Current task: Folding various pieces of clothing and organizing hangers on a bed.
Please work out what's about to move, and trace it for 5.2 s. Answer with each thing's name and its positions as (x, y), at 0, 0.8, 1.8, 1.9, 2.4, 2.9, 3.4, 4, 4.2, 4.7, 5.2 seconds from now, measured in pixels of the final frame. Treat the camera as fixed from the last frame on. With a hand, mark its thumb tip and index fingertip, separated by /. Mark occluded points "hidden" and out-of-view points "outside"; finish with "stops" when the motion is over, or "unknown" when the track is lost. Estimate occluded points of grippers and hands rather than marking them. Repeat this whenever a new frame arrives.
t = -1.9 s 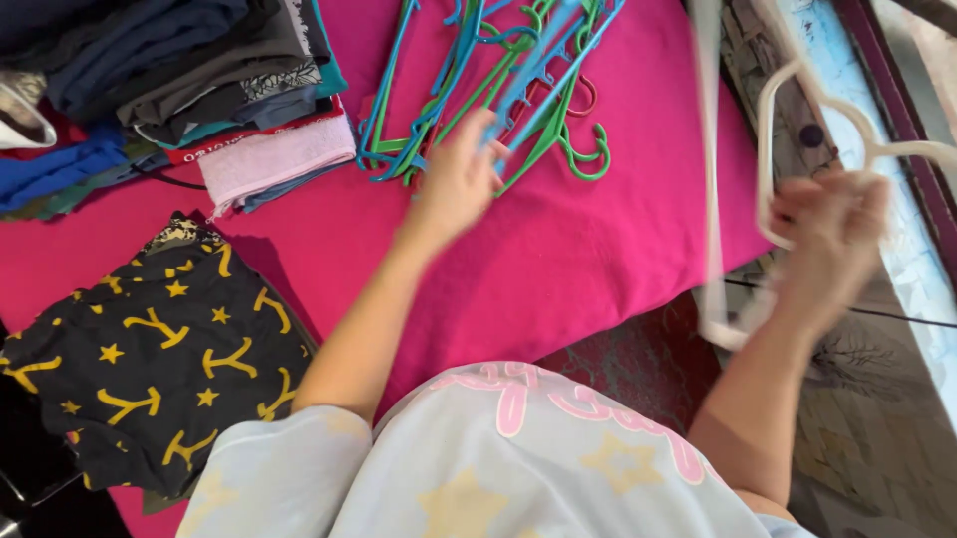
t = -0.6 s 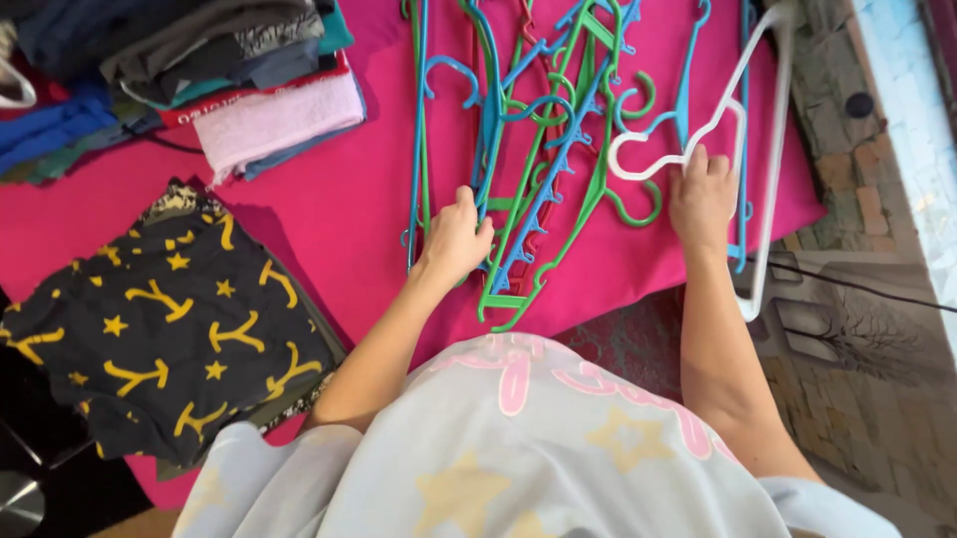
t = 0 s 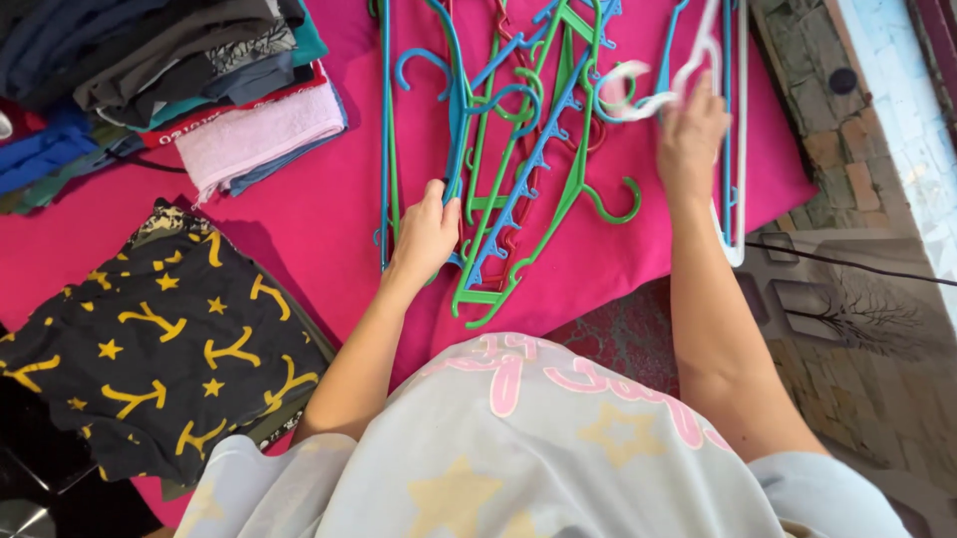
white plastic hanger: (712, 105) (690, 115) (690, 115) (690, 115) (690, 115) (690, 115) (690, 115) (712, 68) (696, 93) stops
blue plastic hanger: (703, 90) (684, 115) (684, 115) (684, 115) (684, 115) (684, 115) (684, 115) (722, 74) (700, 108) stops
blue plastic hanger: (426, 112) (431, 109) (491, 115) (521, 138) (524, 181) (758, 135) (716, 123) (728, 82) (706, 114) stops
green plastic hanger: (429, 120) (458, 98) (609, 186) (580, 238) (531, 186) (758, 150) (702, 131) (734, 81) (705, 107) (700, 122) (700, 122)
green plastic hanger: (541, 167) (541, 167) (541, 167) (541, 167) (541, 167) (541, 167) (541, 167) (541, 167) (541, 167) (541, 167) (586, 141)
blue hanger with pegs: (516, 127) (516, 127) (516, 127) (516, 127) (516, 127) (516, 127) (516, 127) (494, 144) (465, 156) (442, 149) (466, 143)
left hand: (455, 200)/(446, 195) (436, 170)/(456, 173) (412, 139)/(431, 128) (425, 159)/(445, 151) (458, 206)/(470, 194) (528, 132)/(538, 83) (476, 151)/(455, 107) (449, 171)/(430, 151) (439, 187)/(408, 143) (473, 192)/(457, 184) (495, 182)/(486, 160)
right hand: (695, 103)/(717, 73) (550, 172)/(551, 139) (732, 123)/(714, 169) (618, 195)/(620, 191) (530, 154)/(554, 120) (740, 155)/(749, 145) (655, 156)/(698, 110) (704, 133)/(732, 94) (672, 131)/(693, 96) (586, 223)/(588, 215) (624, 167)/(615, 145)

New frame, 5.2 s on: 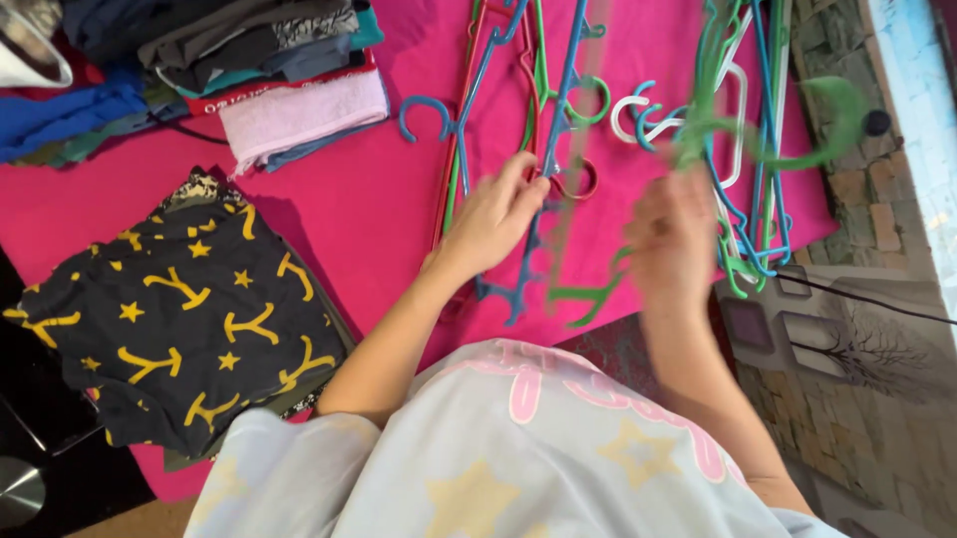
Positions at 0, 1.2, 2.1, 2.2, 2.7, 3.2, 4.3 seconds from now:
green plastic hanger: (643, 149) (547, 193) (566, 186) (578, 180) (864, 118) (752, 144) (744, 151)
blue hanger with pegs: (516, 142) (523, 115) (560, 180) (570, 181) (870, 121) (762, 138) (751, 143)
red plastic hanger: (486, 157) (486, 157) (486, 157) (486, 157) (486, 157) (471, 151) (497, 116)
left hand: (536, 184)/(527, 161) (462, 158)/(465, 132) (509, 213)/(526, 201) (515, 219)/(528, 203) (582, 133)/(585, 99) (482, 152)/(480, 124) (464, 87)/(445, 77)
right hand: (666, 181)/(659, 159) (555, 169)/(562, 152) (585, 172)/(608, 141) (605, 186)/(622, 160) (839, 166)/(843, 148) (711, 173)/(729, 128) (577, 129)/(584, 110)

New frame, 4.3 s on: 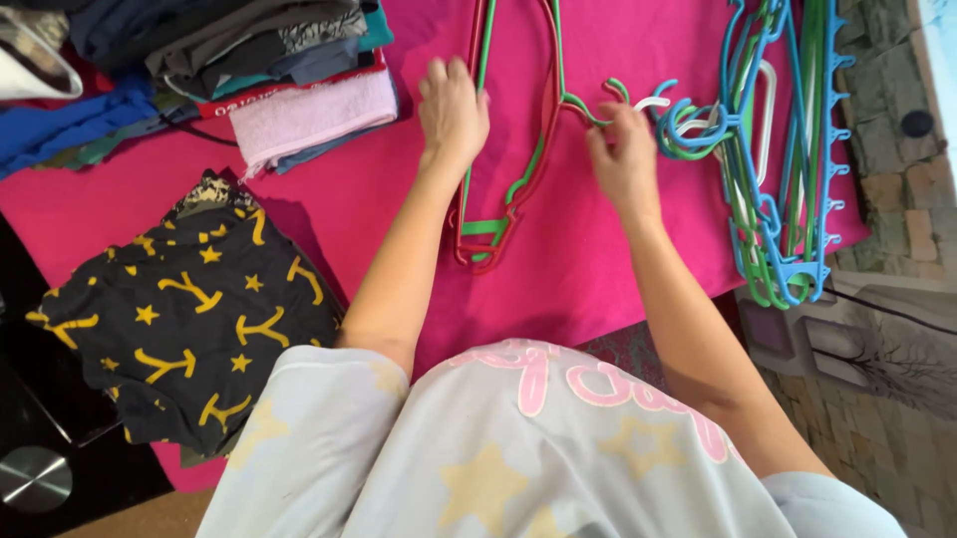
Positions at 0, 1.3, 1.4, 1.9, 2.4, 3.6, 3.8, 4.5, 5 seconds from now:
white plastic hanger: (764, 120) (766, 108) (765, 108) (658, 125) (522, 161) (544, 165) (550, 181) (570, 184) (586, 180)
blue plastic hanger: hidden hidden hidden (614, 128) (517, 165) (531, 160) (532, 168) (539, 166) (558, 169)
blue hanger with pegs: (785, 142) (800, 140) (801, 139) (663, 150) (551, 168) (577, 183) (575, 190) (615, 211) (622, 216)
red plastic hanger: (516, 112) (778, 128) (779, 128) (669, 159) (564, 169) (592, 185) (587, 191) (632, 215) (636, 217)
green plastic hanger: (516, 102) (787, 112) (789, 112) (691, 154) (577, 164) (609, 190) (603, 195) (655, 222) (658, 226)
left hand: (483, 79)/(463, 69) (665, 170)/(666, 160) (661, 173)/(668, 163) (616, 187)/(620, 147) (559, 193)/(543, 165) (591, 203)/(528, 111) (578, 185)/(561, 110) (614, 164)/(625, 135) (647, 198)/(648, 171)
right hand: (599, 124)/(607, 105) (702, 175)/(747, 152) (710, 174)/(753, 151) (652, 181)/(685, 129) (577, 182)/(573, 155) (579, 184)/(606, 112) (580, 177)/(597, 130) (599, 152)/(607, 123) (643, 173)/(643, 125)

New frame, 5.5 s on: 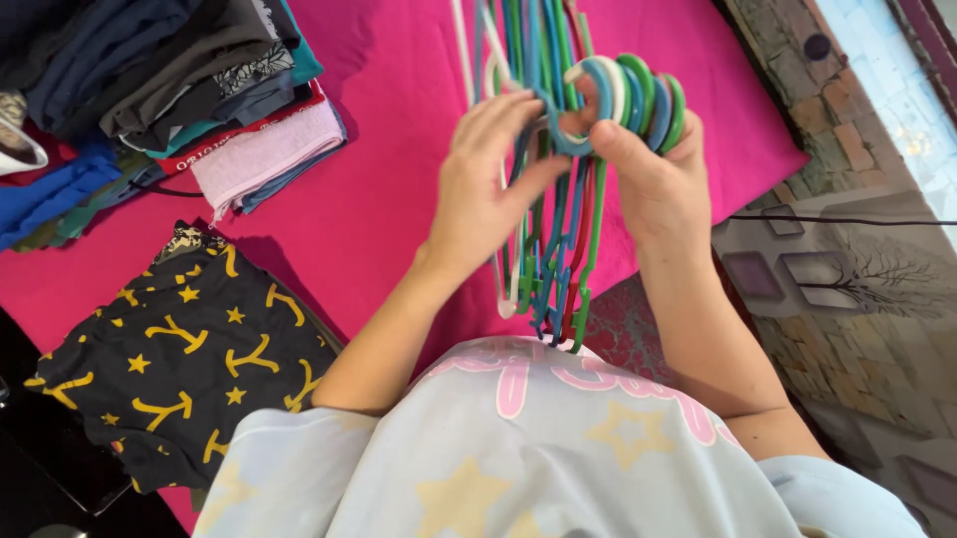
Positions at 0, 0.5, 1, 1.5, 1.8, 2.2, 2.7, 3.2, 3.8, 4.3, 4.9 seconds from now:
white plastic hanger: (496, 157) (494, 190) (492, 213) (558, 217) (608, 175) (716, 204) (703, 238) (437, 195) (400, 212) (448, 215) (464, 194)
blue plastic hanger: (511, 142) (497, 182) (492, 206) (547, 199) (596, 164) (704, 194) (690, 222) (476, 190) (424, 215) (455, 215) (469, 190)
blue hanger with pegs: (565, 179) (540, 199) (534, 218) (586, 216) (637, 183) (746, 211) (732, 236) (483, 189) (417, 216) (431, 209) (447, 188)
red plastic hanger: (583, 179) (560, 207) (550, 228) (599, 218) (655, 188) (762, 214) (743, 237) (500, 195) (433, 221) (456, 218) (470, 193)
green plastic hanger: (600, 179) (573, 208) (563, 230) (609, 221) (670, 192) (774, 217) (755, 238) (492, 196) (438, 220) (459, 211) (476, 184)
left hand: (566, 167)/(536, 106) (548, 222)/(553, 171) (543, 302)/(569, 278) (600, 252)/(611, 223) (672, 216)/(674, 193) (773, 232)/(776, 204) (765, 268)/(762, 228) (468, 245)/(476, 231) (387, 227)/(344, 185) (442, 243)/(405, 172) (421, 214)/(392, 161)
right hand: (595, 133)/(594, 94) (554, 145)/(557, 125) (534, 225)/(546, 186) (587, 264)/(643, 192) (650, 283)/(679, 238) (740, 306)/(740, 278) (758, 324)/(738, 299) (576, 307)/(569, 292) (504, 232)/(509, 209) (487, 232)/(510, 176) (535, 221)/(540, 194)

